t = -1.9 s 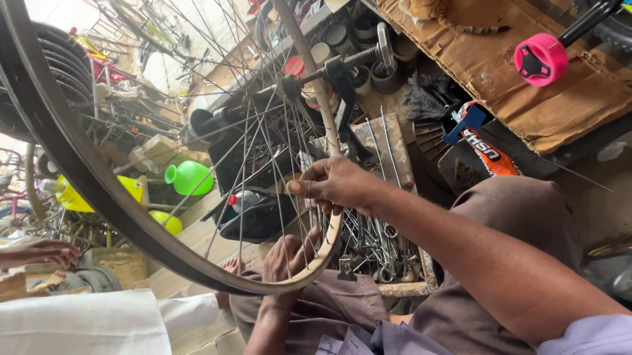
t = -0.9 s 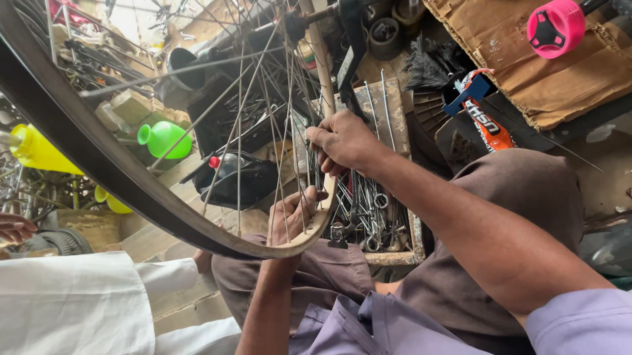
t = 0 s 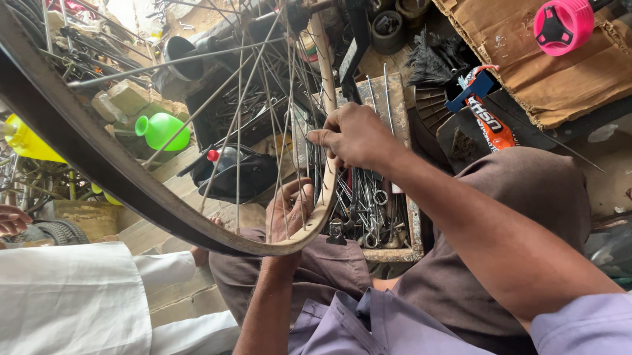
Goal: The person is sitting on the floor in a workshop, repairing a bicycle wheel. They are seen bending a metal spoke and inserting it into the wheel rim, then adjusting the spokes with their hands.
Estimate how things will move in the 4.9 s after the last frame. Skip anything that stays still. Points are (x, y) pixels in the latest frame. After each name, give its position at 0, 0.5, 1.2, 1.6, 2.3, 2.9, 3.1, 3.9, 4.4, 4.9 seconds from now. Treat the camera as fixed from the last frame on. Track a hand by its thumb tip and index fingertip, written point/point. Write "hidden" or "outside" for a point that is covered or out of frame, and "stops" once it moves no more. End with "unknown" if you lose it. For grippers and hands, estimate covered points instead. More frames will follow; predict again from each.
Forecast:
spoked metal bicycle wheel: (188, 118) (187, 127) (192, 142) (194, 159) (234, 146) (137, 204) (126, 184) (180, 119) (186, 97) (245, 59)
left hand: (309, 188)/(313, 185) (289, 181)/(291, 156) (323, 180)/(326, 186) (325, 180)/(315, 169) (262, 235)/(279, 203) (203, 245)/(112, 158) (216, 236)/(124, 144) (237, 238)/(106, 157) (258, 235)/(90, 136) (256, 219)/(115, 125)
right hand: (310, 137)/(323, 147) (306, 190)/(305, 181) (326, 126)/(332, 121) (325, 114)/(335, 113) (344, 106)/(343, 100) (199, 226)/(194, 195) (109, 192)/(109, 159) (239, 45)/(257, 17) (277, 11)/outside outside

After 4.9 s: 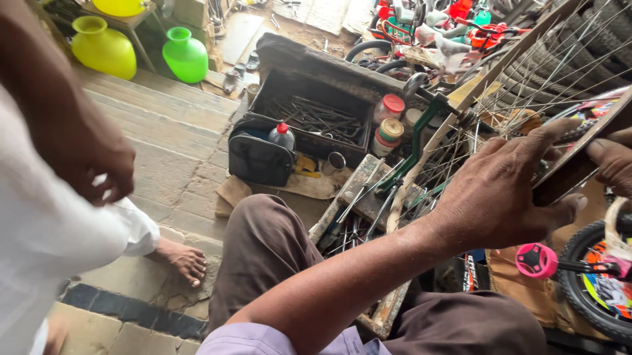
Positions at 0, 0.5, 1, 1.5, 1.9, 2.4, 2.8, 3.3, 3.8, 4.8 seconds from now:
spoked metal bicycle wheel: (509, 133) (502, 130) (499, 130) (504, 130) (505, 132) (501, 131) (504, 128) (505, 129) (497, 129) (534, 136)
left hand: (578, 210)/(568, 124) (584, 208)/(563, 128) (588, 213)/(571, 134) (578, 207)/(566, 137) (578, 208)/(566, 133) (579, 209)/(569, 130) (585, 212)/(575, 137) (586, 211)/(575, 139) (580, 205)/(565, 134) (555, 139)/(586, 135)
right hand: (582, 145)/(570, 158) (560, 152)/(553, 163) (558, 149)/(552, 159) (566, 157)/(560, 164) (577, 161)/(573, 166) (563, 157)/(559, 160) (553, 162)/(552, 164) (547, 167)/(546, 166) (547, 171)/(547, 168) (475, 244)/(482, 238)

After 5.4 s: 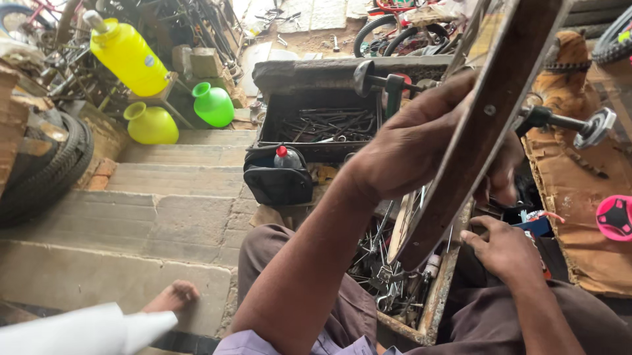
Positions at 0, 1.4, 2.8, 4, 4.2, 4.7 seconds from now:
spoked metal bicycle wheel: (474, 123) (465, 122) (461, 221) (520, 186) (509, 195) (443, 176)
small round metal spoke key: hidden hidden hidden (456, 211) (456, 211) (440, 262)
left hand: (458, 113)/(503, 97) (453, 109)/(485, 96) (492, 162)/(507, 149) (486, 157)/(505, 160) (470, 162)/(489, 163) (424, 224)/(435, 221)
right hand: (462, 236)/(474, 223) (500, 210)/(487, 196) (472, 226)/(488, 219) (461, 222)/(475, 205) (461, 224)/(478, 206) (445, 280)/(443, 263)

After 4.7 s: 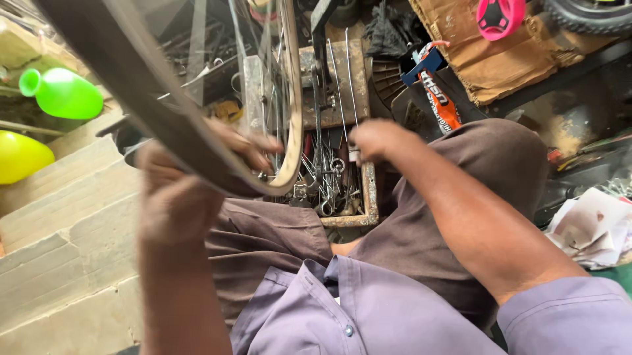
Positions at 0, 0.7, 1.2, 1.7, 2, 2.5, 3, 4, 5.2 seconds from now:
spoked metal bicycle wheel: (202, 94) (226, 49) (187, 50) (171, 74) (202, 77) (239, 49) (231, 28) (228, 28) (210, 60)
small round metal spoke key: (353, 151) (339, 156) (318, 117) (288, 139) (287, 136) (289, 139) (287, 157) (291, 150) (292, 151)
left hand: (216, 169)/(236, 155) (273, 168)/(274, 142) (263, 133)/(268, 125) (264, 132)/(266, 118) (276, 127)/(280, 119) (291, 154)/(284, 136) (284, 148)/(275, 137) (281, 158)/(281, 142) (302, 155)/(288, 136)
right hand: (363, 165)/(357, 149) (347, 165)/(346, 162) (325, 126)/(323, 120) (296, 137)/(281, 118) (293, 143)/(287, 128) (300, 154)/(283, 125) (295, 164)/(278, 145) (293, 156)/(287, 150) (305, 167)/(303, 163)

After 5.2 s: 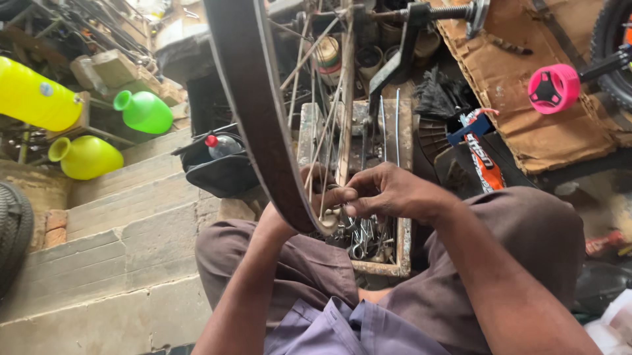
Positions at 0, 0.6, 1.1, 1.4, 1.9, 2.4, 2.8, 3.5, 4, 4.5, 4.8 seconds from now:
spoked metal bicycle wheel: (281, 108) (249, 92) (236, 84) (236, 90) (241, 106) (264, 128) (273, 125) (270, 121) (266, 121) (283, 132) (291, 123)
small round metal spoke key: (338, 195) (364, 149) (360, 144) (348, 162) (328, 157) (330, 151) (332, 156) (351, 145) (331, 150) hidden hidden
left hand: (346, 200)/(336, 181) (321, 147)/(326, 131) (307, 147)/(322, 151) (323, 154)/(329, 140) (314, 154)/(328, 149) (314, 157)/(324, 150) (327, 165)/(328, 147) (319, 154)/(320, 144) (316, 148)/(321, 137) (267, 85)/(294, 49) (302, 190)/(276, 162)
right hand: (348, 213)/(346, 208) (359, 156)/(353, 129) (350, 145)/(352, 137) (328, 167)/(333, 159) (336, 161)/(335, 172) (335, 158)/(333, 168) (335, 167)/(333, 170) (338, 148)/(350, 129) (336, 150)/(334, 160) (356, 155)/(366, 159) (353, 169)/(371, 170)

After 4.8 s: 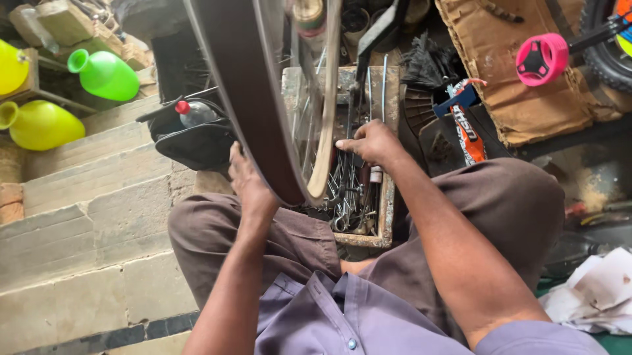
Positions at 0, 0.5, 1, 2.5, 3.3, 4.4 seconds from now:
spoked metal bicycle wheel: (272, 94) (285, 98) (283, 105) (270, 109) (263, 110) (262, 107)
left hand: (284, 167)/(255, 136) (287, 192)/(274, 169) (310, 199)/(309, 190) (324, 196)/(266, 148) (317, 189)/(278, 156) (317, 169)/(275, 173)
right hand: (337, 145)/(355, 147) (335, 143)/(357, 146) (335, 142)/(356, 147) (334, 140)/(355, 148) (334, 143)/(355, 149) (342, 130)/(350, 135)

